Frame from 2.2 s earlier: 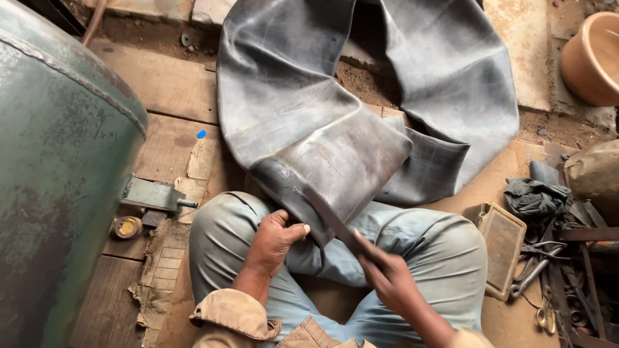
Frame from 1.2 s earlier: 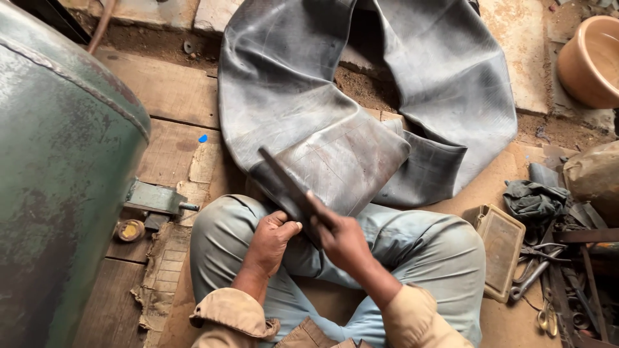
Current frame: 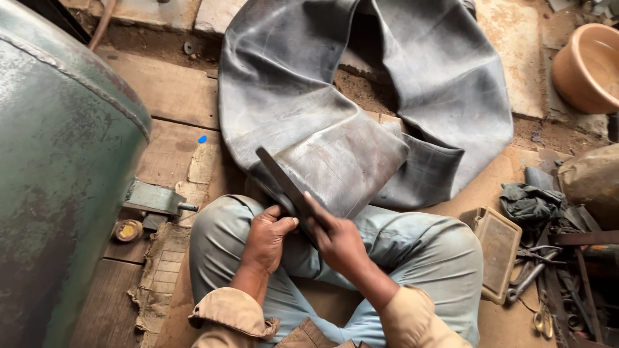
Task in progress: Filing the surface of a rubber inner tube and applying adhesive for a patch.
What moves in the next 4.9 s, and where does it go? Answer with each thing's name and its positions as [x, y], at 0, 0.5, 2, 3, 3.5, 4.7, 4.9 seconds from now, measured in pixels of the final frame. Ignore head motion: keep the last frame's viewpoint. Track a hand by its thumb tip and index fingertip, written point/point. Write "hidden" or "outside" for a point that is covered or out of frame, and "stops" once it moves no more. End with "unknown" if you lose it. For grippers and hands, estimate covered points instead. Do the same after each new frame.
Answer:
flat metal file: [286, 186] [300, 205] [312, 188] [303, 205] [313, 219] [309, 185] [302, 173]
right hand: [312, 221]/[308, 193] [323, 241]/[317, 210] [333, 224]/[331, 195] [325, 242]/[322, 211] [339, 260]/[334, 231] [320, 226]/[323, 197] [308, 206]/[314, 180]

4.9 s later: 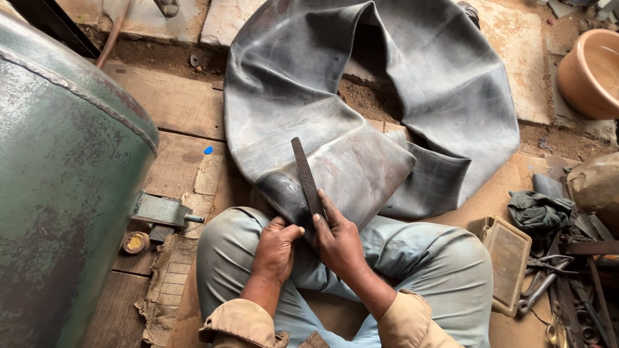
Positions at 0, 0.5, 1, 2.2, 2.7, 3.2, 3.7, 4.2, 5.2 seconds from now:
flat metal file: [309, 184] [306, 191] [319, 207] [319, 199] [311, 206] [342, 190] [346, 182] [343, 181] [361, 170]
grey rubber inner tube: [321, 135] [318, 135] [318, 136] [317, 135] [317, 136] [319, 137] [322, 131] [322, 129] [325, 117]
left hand: [302, 228]/[305, 216] [301, 229]/[304, 217] [300, 227]/[302, 217] [301, 228]/[302, 219] [301, 229]/[304, 217] [266, 181]/[284, 178] [270, 177]/[289, 175] [270, 175]/[284, 170] unknown
right hand: [315, 217]/[320, 191] [310, 230]/[318, 200] [327, 251]/[333, 221] [328, 241]/[333, 212] [329, 251]/[329, 220] [353, 226]/[356, 202] [359, 215]/[360, 194] [357, 212]/[358, 191] [495, 228]/[500, 216]

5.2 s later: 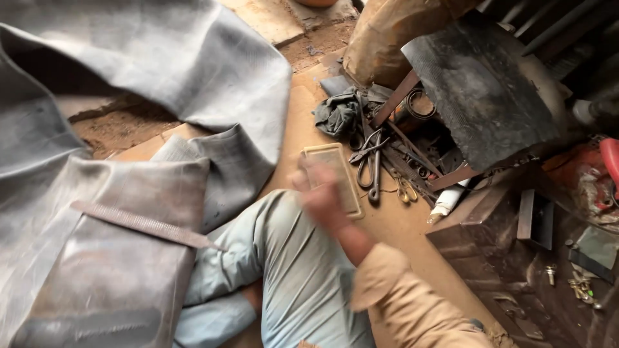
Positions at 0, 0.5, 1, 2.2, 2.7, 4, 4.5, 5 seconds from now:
round adhesive tin: [416, 107] [414, 102] [418, 107] outside hidden [258, 178] [297, 159] [304, 153]
yellowish plastic lidded box: [334, 179] [334, 179] [334, 179] [334, 179] [334, 179] [334, 179] [325, 167] [327, 150]
right hand: [296, 175]/[293, 160] [398, 111]/[421, 102] [400, 117]/[436, 108] [159, 346]/[127, 238] [238, 250]/[236, 226] [340, 178]/[345, 169] [345, 196]/[342, 202] [392, 166]/[403, 157]

